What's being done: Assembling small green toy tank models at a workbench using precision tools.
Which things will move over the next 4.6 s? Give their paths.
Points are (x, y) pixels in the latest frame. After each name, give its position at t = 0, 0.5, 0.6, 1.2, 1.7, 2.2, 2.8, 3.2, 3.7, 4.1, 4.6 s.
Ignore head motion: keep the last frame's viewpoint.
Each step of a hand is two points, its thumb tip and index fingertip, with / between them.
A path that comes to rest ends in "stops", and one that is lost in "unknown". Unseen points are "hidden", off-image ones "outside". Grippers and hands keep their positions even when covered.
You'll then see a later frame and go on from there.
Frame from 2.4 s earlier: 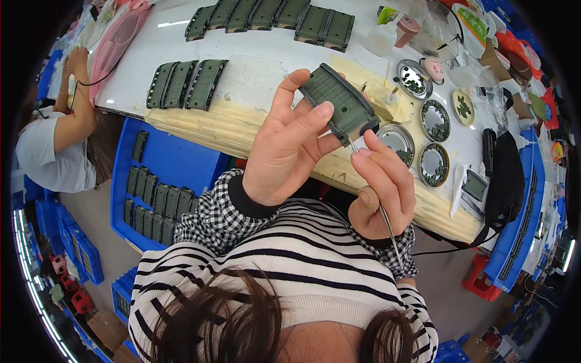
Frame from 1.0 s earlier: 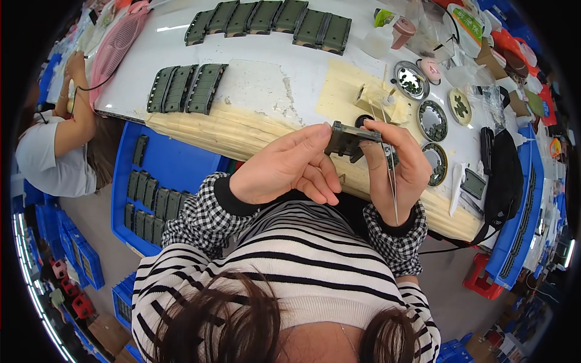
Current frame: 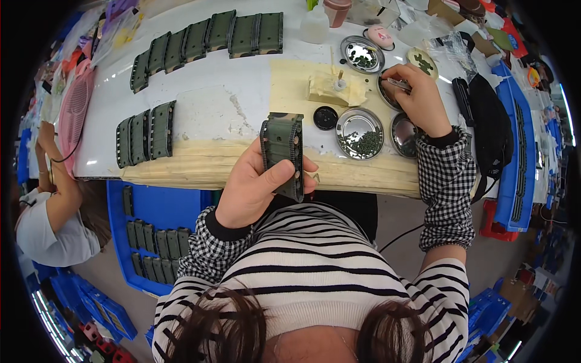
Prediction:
green camouflage toy tank hull: (282, 154) (279, 154) (280, 154) (292, 153) (295, 157) (295, 153) (301, 156) (304, 163) (305, 166) (306, 168) (311, 172)
metal tweezers: (398, 84) (420, 86) (414, 84) (381, 175) (356, 202) (365, 170) (345, 185) (345, 201) (445, 149) (423, 134) (409, 131)
tiny green plastic part: hidden hidden hidden (332, 143) (309, 146) (325, 126) (317, 129) (320, 139) hidden hidden hidden
left hand: (286, 161)/(294, 145) (283, 154)/(286, 124) (284, 156)/(286, 124) (301, 154)/(312, 149) (305, 152)/(313, 157) (300, 161)/(270, 103) (306, 167)/(287, 112) (307, 172)/(296, 121) (313, 170)/(300, 116) (314, 171)/(301, 118) (321, 173)/(330, 167)
right hand: (389, 86)/(388, 77) (406, 87)/(409, 83) (401, 88)/(406, 86) (348, 143)/(347, 135) (327, 159)/(320, 146) (338, 133)/(336, 121) (337, 140)/(327, 125) (344, 155)/(330, 135) (427, 135)/(429, 128) (420, 131)/(421, 126) (422, 135)/(420, 126)

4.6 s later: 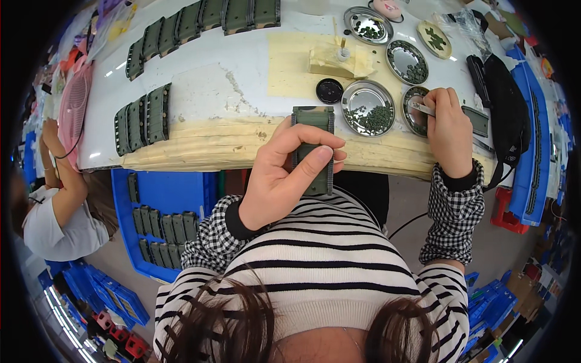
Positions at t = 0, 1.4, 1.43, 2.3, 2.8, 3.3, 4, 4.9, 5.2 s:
green camouflage toy tank hull: (313, 150) (288, 133) (287, 133) (292, 129) (300, 128) (282, 135) (293, 151) (297, 144) (289, 115)
metal tweezers: (422, 108) (369, 174) (368, 174) (341, 169) (338, 175) (399, 62) (424, 116) (440, 89) (383, 73)
thin glue applicator stick: (343, 44) (343, 44) (343, 44) (343, 44) (343, 44) (343, 44) (331, 86) (366, 51) (351, 53)
tiny green plastic part: hidden (313, 131) (312, 132) (290, 103) (294, 107) hidden hidden hidden hidden
left hand: (324, 151)/(334, 145) (308, 145)/(308, 139) (305, 146)/(307, 134) (295, 138)/(286, 90) (297, 140)/(290, 90) (276, 121)/(282, 86) (267, 116)/(311, 92) (260, 111)/(304, 87) (281, 128)/(289, 85)
right hand: (435, 112)/(433, 102) (324, 140)/(322, 127) (325, 139)/(323, 127) (305, 108)/(296, 98) (309, 117)/(296, 100) (377, 53)/(366, 33) (369, 64)/(345, 57) (389, 44)/(384, 37) (371, 46)/(369, 37)

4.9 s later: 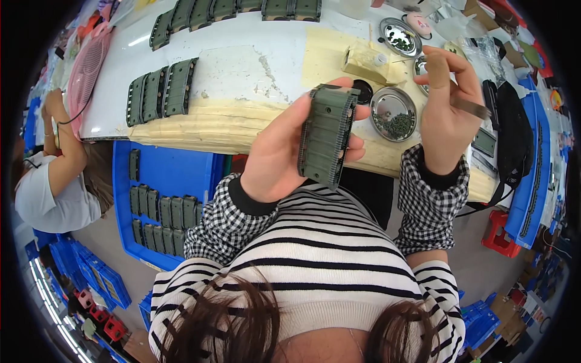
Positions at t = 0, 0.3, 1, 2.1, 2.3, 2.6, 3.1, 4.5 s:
green camouflage toy tank hull: (328, 135) (326, 105) (319, 132) (314, 127) (312, 125) (320, 130) (319, 130) (311, 120)
metal tweezers: (466, 106) (415, 83) (455, 144) (421, 79) (429, 95) (444, 134) (443, 128) (390, 155)
thin glue applicator stick: (409, 60) (390, 59) (384, 96) (388, 54) (389, 54) (373, 95) (369, 95) (380, 50)
left hand: (299, 96)/(341, 82) (320, 115)/(328, 77) (338, 144)/(350, 101) (333, 136)/(344, 97) (332, 134)/(342, 96) (337, 140)/(348, 101) (338, 139)/(349, 100) (326, 130)/(335, 87)
right hand: (429, 58)/(423, 51) (407, 57)/(408, 48) (399, 89)/(390, 76) (399, 56)/(401, 47) (401, 55)/(401, 50) (391, 84)/(381, 74) (387, 79)/(376, 71) (350, 116)/(348, 96)

